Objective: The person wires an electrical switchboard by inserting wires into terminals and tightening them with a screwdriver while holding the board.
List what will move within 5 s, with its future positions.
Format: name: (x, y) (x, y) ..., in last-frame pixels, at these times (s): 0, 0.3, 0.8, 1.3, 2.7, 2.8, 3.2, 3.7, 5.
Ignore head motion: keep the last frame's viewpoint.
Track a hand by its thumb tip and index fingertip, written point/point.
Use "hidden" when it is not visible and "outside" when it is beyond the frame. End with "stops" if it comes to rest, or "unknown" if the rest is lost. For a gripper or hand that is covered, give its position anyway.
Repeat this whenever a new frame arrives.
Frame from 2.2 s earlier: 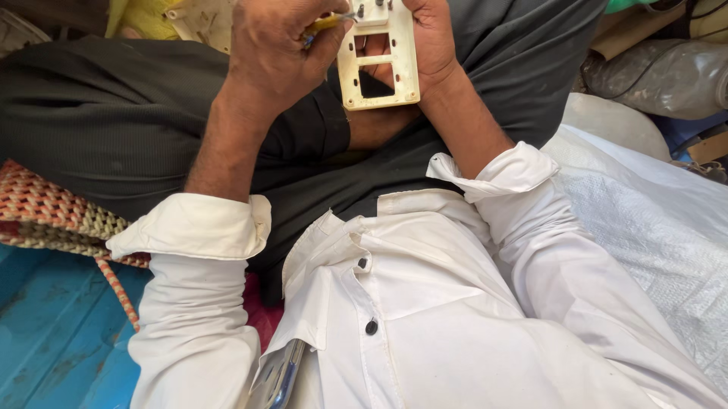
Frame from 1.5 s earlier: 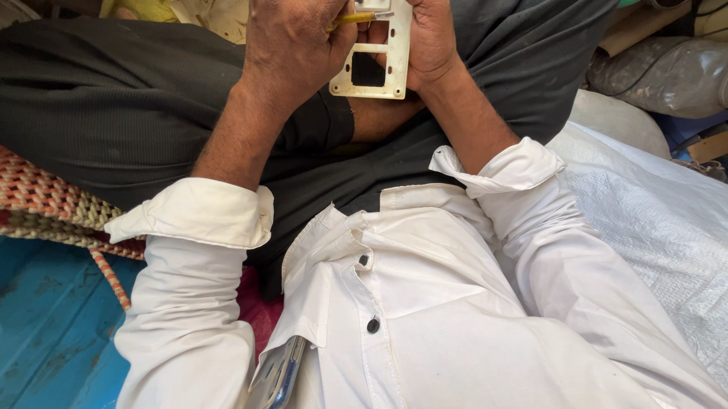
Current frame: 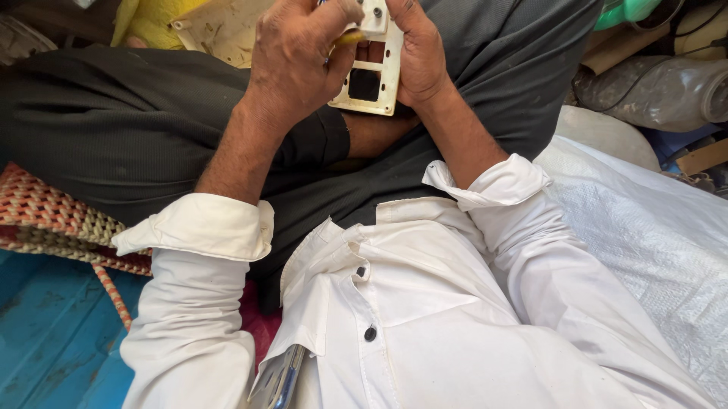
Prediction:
cream switchboard panel: (373, 45) (371, 47) (374, 43) (372, 46) (350, 56) (347, 58) (351, 57) (347, 56) (348, 71)
yellow screwdriver: (348, 39) (354, 45) (330, 34) (336, 31) (337, 23) (338, 27) (345, 40) (337, 31) hidden
blue wire: hidden hidden (339, 21) (345, 2) hidden hidden hidden hidden hidden
left hand: (346, 36)/(347, 23) (344, 29)/(340, 24) (333, 33)/(334, 17) (334, 28)/(332, 24) (331, 25)/(334, 18) (335, 27)/(335, 27) (326, 26)/(331, 31) (332, 28)/(332, 28) (304, 60)/(304, 55)
right hand: outside/(357, 11) outside outside/(362, 4) outside/(363, 6) (351, 37)/(357, 15) (344, 30)/(353, 19) (359, 22)/(355, 40) (351, 27)/(357, 18) (366, 21)/(378, 49)

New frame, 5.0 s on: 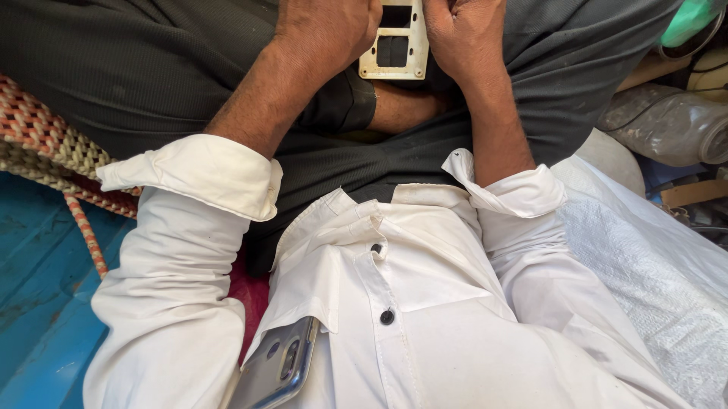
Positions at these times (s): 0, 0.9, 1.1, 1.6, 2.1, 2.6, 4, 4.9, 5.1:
cream switchboard panel: (395, 32) (396, 36) (394, 36) (393, 33) (392, 27) (395, 27) (388, 19) stops
yellow screwdriver: hidden (399, 5) (396, 6) hidden hidden hidden outside hidden hidden
left hand: (346, 9)/(347, 3) (362, 11)/(361, 7) (367, 15)/(364, 8) (367, 7)/(364, 12) unknown
right hand: outside/(432, 15) outside/(431, 19) outside/(430, 16) outside/(427, 8) outside/(428, 10) outside/(407, 3) outside/(414, 0) unknown

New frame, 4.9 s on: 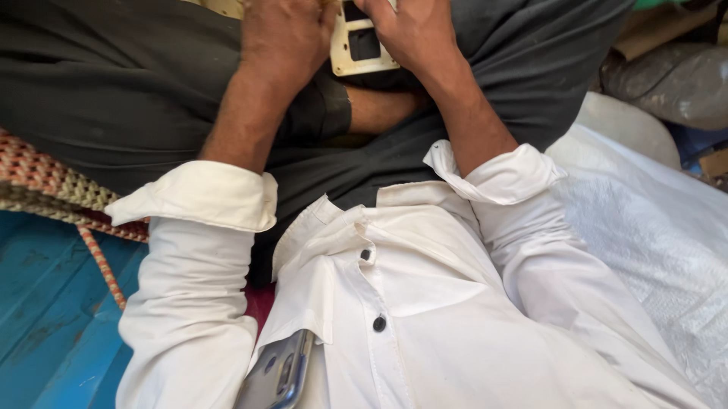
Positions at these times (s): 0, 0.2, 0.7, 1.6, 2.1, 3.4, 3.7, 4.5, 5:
cream switchboard panel: (356, 31) (355, 31) (354, 28) outside outside outside outside outside outside

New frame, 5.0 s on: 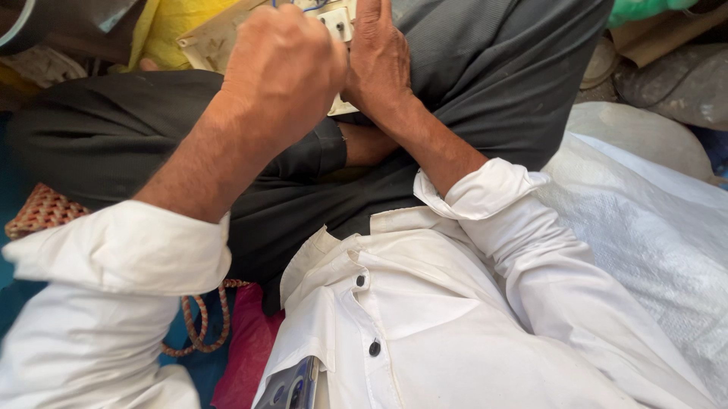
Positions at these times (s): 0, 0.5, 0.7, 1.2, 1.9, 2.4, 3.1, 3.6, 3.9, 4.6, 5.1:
cream switchboard panel: (338, 27) (337, 27) (335, 26) (338, 22) (324, 16) (329, 8) (323, 13) outside outside (288, 15) (249, 27)
yellow screwdriver: hidden hidden (312, 46) (312, 45) (312, 43) hidden hidden (285, 70) (286, 62) outside (244, 16)
blue wire: (286, 8) (286, 8) (286, 8) (286, 8) (286, 8) (286, 8) (286, 8) (286, 8) (286, 8) (220, 52) (261, 68)
left hand: (309, 61)/(298, 62) (303, 72)/(289, 65) (313, 51)/(308, 29) (297, 73)/(303, 48) (316, 41)/(299, 36) (303, 60)/(309, 36) (306, 62)/(296, 64) (299, 92)/(294, 59) (311, 76)/(305, 62) (240, 9)/(237, 12) (293, 43)/(284, 33)
right hand: (323, 38)/outside (321, 47)/outside (314, 48)/outside (312, 49)/outside (320, 51)/outside (309, 51)/outside (319, 47)/outside (346, 10)/outside (345, 12)/outside (312, 63)/outside (292, 110)/(304, 49)

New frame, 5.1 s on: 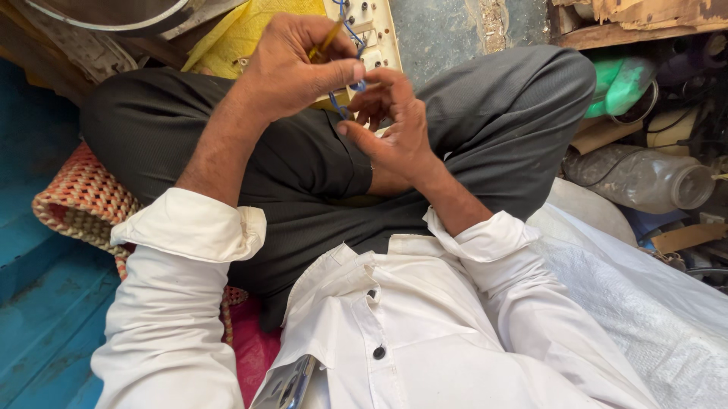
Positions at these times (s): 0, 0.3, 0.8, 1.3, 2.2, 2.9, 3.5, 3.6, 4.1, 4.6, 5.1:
cream switchboard panel: (373, 39) (373, 39) (373, 39) (373, 39) (373, 39) (368, 55) (374, 60) (379, 60) (390, 60) stops
yellow screwdriver: (326, 41) (306, 22) (304, 22) (277, 15) (329, 24) (305, 22) (340, 71) (331, 58) (333, 57) (286, 19) (298, 12)
blue wire: (353, 84) (343, 76) (329, 85) (350, 64) (348, 54) (337, 53) (368, 100) (365, 84) (377, 90) (363, 91) (364, 89)
left hand: (362, 72)/(354, 61) (348, 40)/(337, 46) (343, 39)/(333, 49) outside/(303, 21) (317, 48)/(315, 38) (318, 54)/(312, 39) (342, 103)/(334, 69) (343, 94)/(333, 72) (339, 87)/(337, 64) (287, 30)/(286, 21) (301, 37)/(305, 25)
right hand: (342, 127)/(365, 78) (366, 105)/(367, 100) (329, 127)/(334, 114) (366, 96)/(369, 92) (375, 86)/(378, 79) (374, 85)/(386, 58) (369, 85)/(389, 51) (375, 82)/(397, 40) (382, 80)/(384, 76) (401, 113)/(403, 106) (401, 108)/(406, 106)

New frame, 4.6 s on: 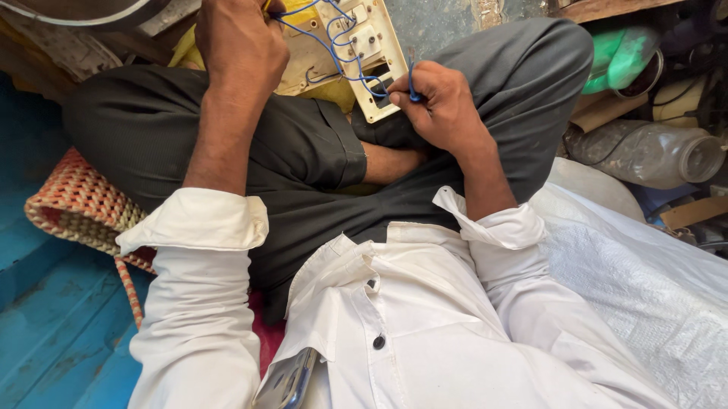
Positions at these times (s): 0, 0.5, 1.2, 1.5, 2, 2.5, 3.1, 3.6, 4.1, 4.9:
yellow screwdriver: (268, 6) outside (370, 85) (372, 76) (368, 72) (357, 98) (317, 23) (311, 26) (312, 33) hidden
blue wire: (355, 77) (356, 75) (401, 84) (399, 75) (398, 77) (386, 97) (358, 126) (362, 107) (365, 105) (365, 122)
left hand: (270, 18)/(269, 8) (285, 24)/(288, 11) (381, 104)/(372, 77) (359, 87)/(361, 78) (367, 95)/(357, 75) (343, 118)/(349, 105) (323, 41)/(309, 33) (313, 47)/(304, 40) (316, 50)/(299, 38) unknown
right hand: (393, 98)/(396, 90) (394, 93)/(399, 90) (393, 89)/(400, 88) (397, 85)/(400, 76) (409, 80)/(402, 64) (404, 99)/(401, 86) (398, 122)/(395, 109) (410, 67)/(405, 46) (394, 62)/(399, 32) (393, 77)/(391, 41)

